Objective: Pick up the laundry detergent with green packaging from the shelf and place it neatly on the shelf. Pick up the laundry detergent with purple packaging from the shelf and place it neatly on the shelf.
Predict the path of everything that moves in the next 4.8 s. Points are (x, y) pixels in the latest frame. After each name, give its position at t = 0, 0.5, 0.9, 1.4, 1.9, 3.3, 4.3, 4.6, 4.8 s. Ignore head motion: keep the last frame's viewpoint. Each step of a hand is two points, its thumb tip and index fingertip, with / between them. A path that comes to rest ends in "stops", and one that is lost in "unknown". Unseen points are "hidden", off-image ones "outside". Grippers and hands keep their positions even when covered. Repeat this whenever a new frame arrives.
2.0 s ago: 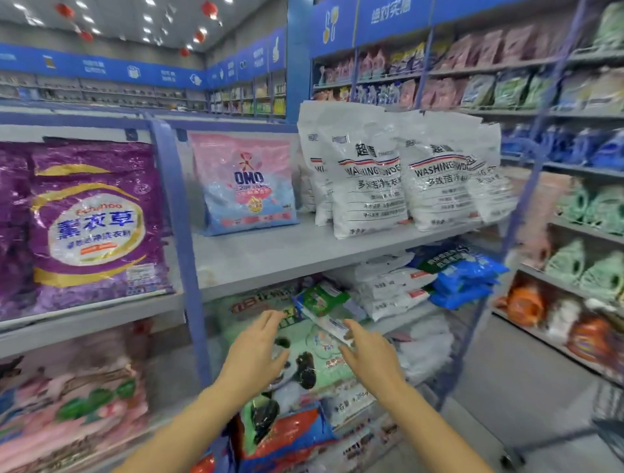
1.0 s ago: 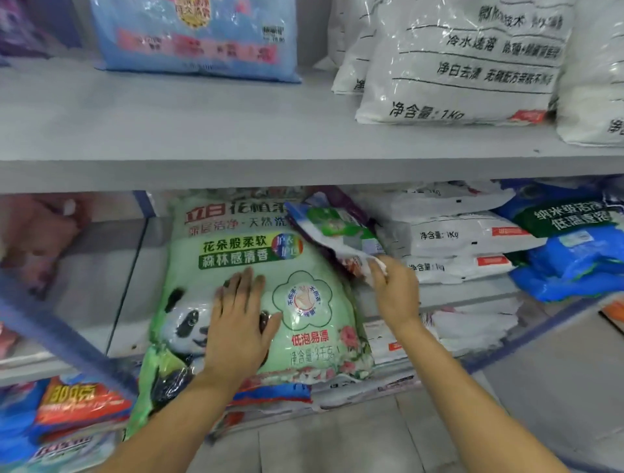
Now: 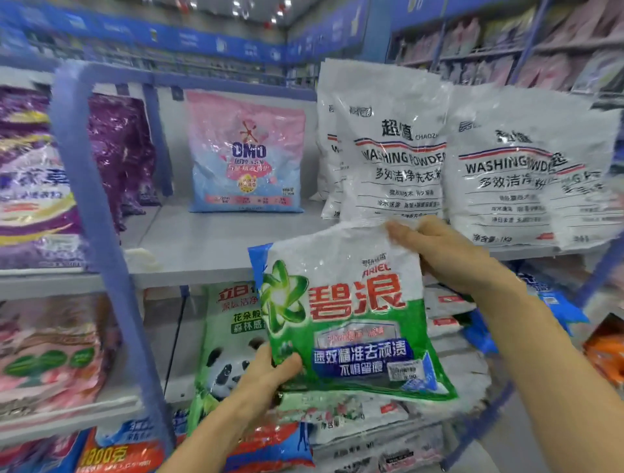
green and white Ariel detergent bag: (349, 314) (309, 282) (310, 305) (295, 285) (120, 283) outside outside outside outside
left hand: (308, 365)/(298, 339) (287, 345)/(283, 308) (290, 365)/(279, 316) (276, 339)/(269, 301) (86, 342)/(108, 279) outside outside outside outside
right hand: (382, 227)/(384, 260) (368, 189)/(366, 197) (255, 207)/(287, 227) (224, 177)/(241, 184) outside outside outside outside outside

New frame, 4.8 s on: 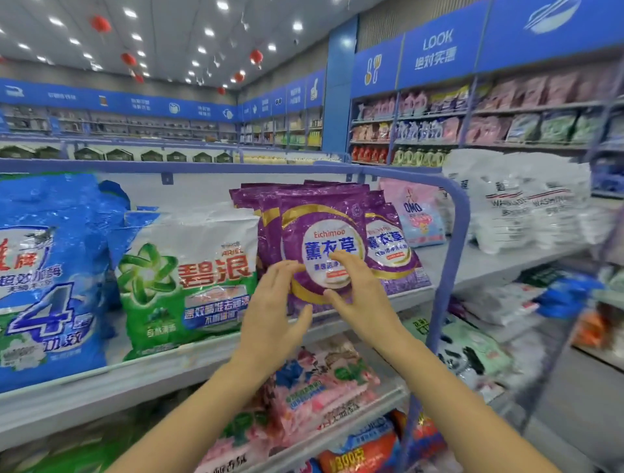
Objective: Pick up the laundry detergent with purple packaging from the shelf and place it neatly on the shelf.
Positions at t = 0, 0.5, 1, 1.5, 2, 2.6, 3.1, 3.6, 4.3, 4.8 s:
purple Eichimoo lavender detergent bag: hidden (457, 305) (457, 305) (457, 305) (475, 308) (522, 305) (540, 279) (538, 262) (538, 285) (487, 336)
left hand: (311, 303)/(306, 266) (499, 347)/(483, 313) (520, 338)/(500, 313) (458, 311)/(457, 307) (457, 319)/(463, 313) (524, 280)/(516, 285) (523, 244)/(526, 246) (513, 220)/(515, 236) (596, 335)/(531, 335) (533, 412)/(485, 400)
right hand: (322, 287)/(325, 252) (522, 336)/(523, 306) (568, 345)/(561, 324) (521, 323)/(515, 306) (507, 327)/(496, 315) (521, 326)/(515, 317) (547, 278)/(543, 288) (548, 256)/(539, 270) (535, 283)/(528, 298) (483, 324)/(480, 339)

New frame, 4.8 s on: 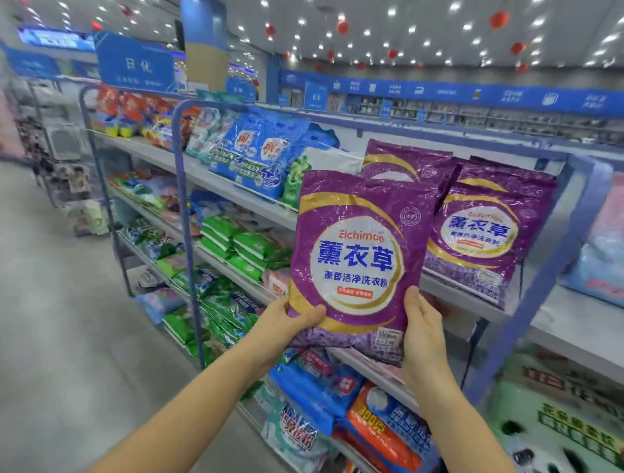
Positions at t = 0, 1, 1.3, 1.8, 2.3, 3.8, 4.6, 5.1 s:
purple Eichimoo lavender detergent bag: (359, 261) (483, 206) (470, 212) (480, 226) (481, 229) (448, 220) stops
left hand: (327, 312)/(329, 300) (438, 242)/(432, 236) (432, 254)/(422, 243) (437, 262)/(428, 247) (441, 261)/(427, 249) (391, 250)/(395, 245) (261, 270)/(252, 244) (244, 260)/(243, 238)
right hand: (405, 286)/(379, 283) (471, 257)/(497, 243) (465, 263)/(493, 243) (468, 275)/(490, 258) (471, 275)/(490, 258) (463, 255)/(476, 236) (283, 270)/(292, 252) (278, 274)/(289, 263)

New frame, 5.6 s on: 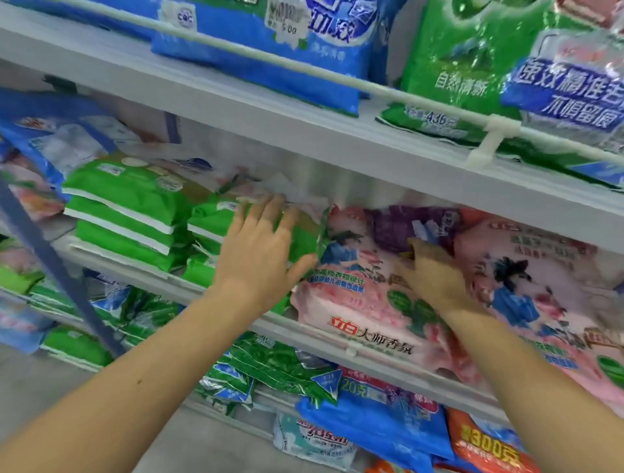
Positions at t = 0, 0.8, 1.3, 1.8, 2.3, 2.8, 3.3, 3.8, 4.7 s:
purple Eichimoo lavender detergent bag: (411, 227) (400, 236) (410, 294) (573, 259) hidden hidden hidden hidden hidden
left hand: (316, 251)/(288, 210) (312, 257)/(285, 231) (393, 339)/(355, 237) (513, 215)/(480, 183) unknown
right hand: (398, 256)/(409, 243) (402, 256)/(403, 265) (448, 224)/(446, 260) outside outside unknown

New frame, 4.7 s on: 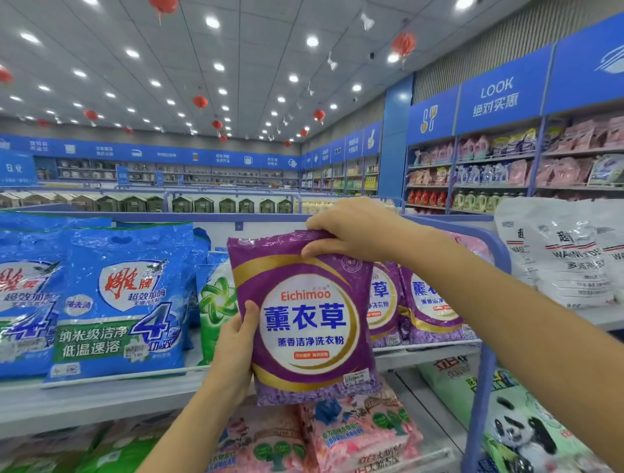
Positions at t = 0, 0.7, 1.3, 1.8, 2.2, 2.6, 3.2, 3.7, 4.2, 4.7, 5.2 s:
purple Eichimoo lavender detergent bag: (304, 317) (315, 325) (328, 357) (320, 341) (328, 330) (392, 314) (443, 289) (430, 279) (442, 290) (439, 292) (434, 296)
left hand: (257, 297)/(277, 304) (275, 289)/(252, 301) (347, 281)/(346, 280) (321, 256)/(325, 261) (334, 248)/(338, 253) (402, 242)/(397, 236) (442, 334)/(422, 308) (429, 322)/(400, 288) (437, 334)/(412, 295) (440, 335)/(416, 302) (430, 338)/(411, 317)
right hand: (297, 254)/(324, 242) (309, 253)/(333, 247) (367, 287)/(361, 283) (368, 347)/(344, 338) (350, 364)/(352, 336) (422, 338)/(416, 320) (462, 307)/(454, 293) (452, 295)/(455, 280) (451, 324)/(465, 296) (445, 325)/(455, 297) (452, 321)/(456, 305)

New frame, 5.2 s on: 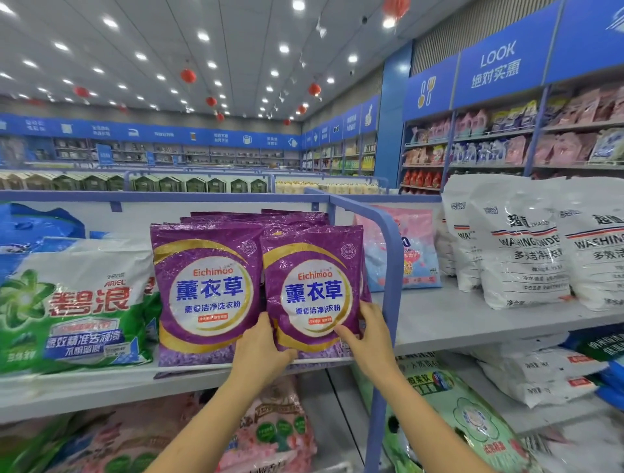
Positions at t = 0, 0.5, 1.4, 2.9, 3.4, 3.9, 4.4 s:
purple Eichimoo lavender detergent bag: (314, 293) (282, 262) (219, 291) (221, 295) (217, 292) stops
left hand: (297, 344)/(279, 318) (263, 324)/(246, 298) (193, 339)/(182, 319) (198, 341)/(190, 332) (192, 315)/(192, 320) (174, 293)/(191, 310) (186, 309)/(167, 296)
right hand: (332, 323)/(341, 303) (302, 295)/(312, 265) (244, 328)/(249, 318) (250, 303)/(249, 301) (246, 281)/(246, 279) (267, 276)/(276, 304) (302, 307)/(309, 293)

